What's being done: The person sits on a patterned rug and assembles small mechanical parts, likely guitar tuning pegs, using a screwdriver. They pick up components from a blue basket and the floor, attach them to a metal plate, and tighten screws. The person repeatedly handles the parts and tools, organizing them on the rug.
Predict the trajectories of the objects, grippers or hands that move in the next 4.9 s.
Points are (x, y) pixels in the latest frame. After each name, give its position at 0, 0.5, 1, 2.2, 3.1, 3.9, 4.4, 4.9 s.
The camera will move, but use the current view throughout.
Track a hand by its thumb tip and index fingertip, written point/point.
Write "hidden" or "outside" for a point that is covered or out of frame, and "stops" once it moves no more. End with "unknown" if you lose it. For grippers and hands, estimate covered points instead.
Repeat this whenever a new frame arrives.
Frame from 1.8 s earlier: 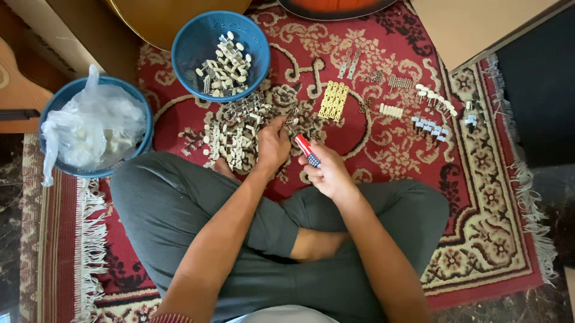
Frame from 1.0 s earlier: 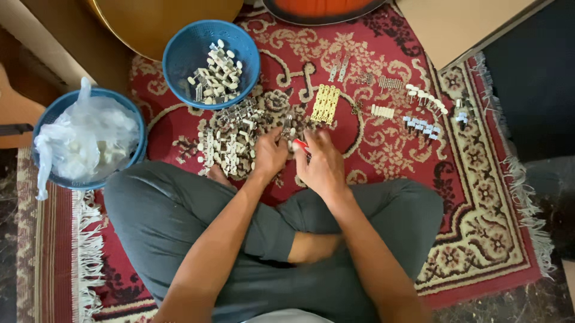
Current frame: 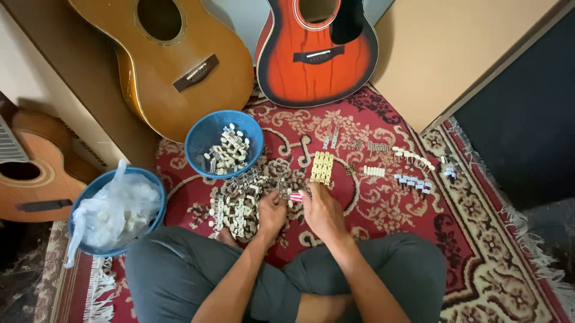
left hand: (285, 204)/(291, 205) (281, 199)/(286, 195) (282, 199)/(286, 192) (286, 200)/(290, 194) (286, 200)/(289, 191) (283, 202)/(288, 192) (286, 200)/(289, 192) (283, 200)/(284, 190)
right hand: (302, 195)/(308, 186) (296, 205)/(295, 193) (297, 198)/(300, 189) (300, 202)/(298, 185) (300, 191)/(306, 185) (301, 193)/(305, 190) (299, 200)/(300, 190) (294, 197)/(307, 191)

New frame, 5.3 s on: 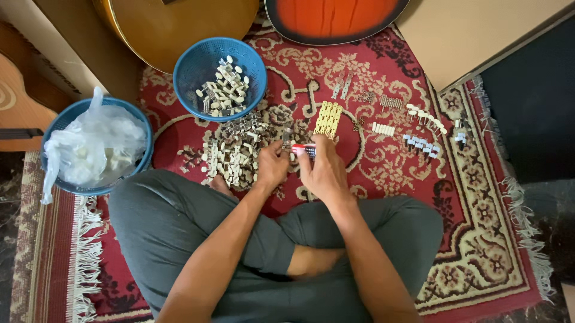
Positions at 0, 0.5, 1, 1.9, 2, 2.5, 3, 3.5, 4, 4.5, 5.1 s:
American flag pattern screwdriver: (303, 149) (301, 150) (305, 150) (303, 150) (307, 151) (308, 148) (306, 150) (305, 149) (304, 149) (306, 149) (323, 174)
left hand: (288, 154)/(295, 144) (287, 153)/(293, 143) (289, 155)/(293, 145) (288, 155)/(296, 145) (289, 155)/(297, 145) (288, 155)/(296, 143) (290, 153)/(293, 141) (288, 153)/(295, 145) (286, 146)/(295, 145) (289, 145)/(297, 146) (278, 139)/(285, 136)
right hand: (304, 153)/(308, 143) (304, 150)/(313, 146) (309, 155)/(311, 143) (303, 151)/(312, 142) (309, 151)/(312, 143) (312, 151)/(316, 141) (312, 146)/(319, 142) (306, 154)/(311, 144) (308, 155)/(308, 145) (306, 150)/(309, 144) (315, 169)/(320, 165)

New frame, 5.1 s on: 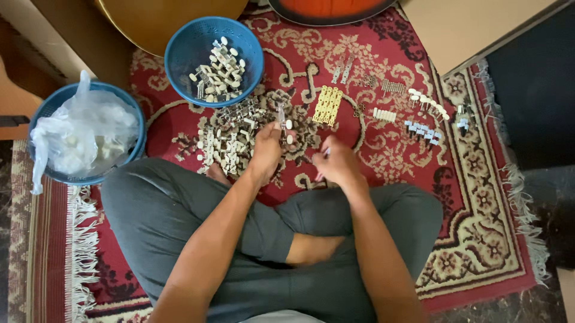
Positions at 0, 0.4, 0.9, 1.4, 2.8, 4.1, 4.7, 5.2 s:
American flag pattern screwdriver: (323, 161) (307, 173) (307, 175) (307, 175) (307, 175) (307, 175) (307, 175) hidden
metal tuner plate with cream pegs: (282, 122) (292, 128) (300, 136) (296, 133) (307, 134) (306, 130) (298, 131) (294, 128)
left hand: (277, 126)/(283, 122) (289, 130)/(294, 128) (297, 134)/(306, 132) (292, 132)/(301, 129) (299, 135)/(309, 137) (299, 131)/(310, 131) (294, 130)/(302, 131) (289, 135)/(297, 135)
right hand: (315, 157)/(320, 153) (300, 167)/(302, 155) (306, 139)/(303, 136) (318, 134)/(316, 130) (388, 97)/(392, 91) (395, 87)/(395, 80) (302, 141)/(297, 138) (295, 141)/(295, 141)

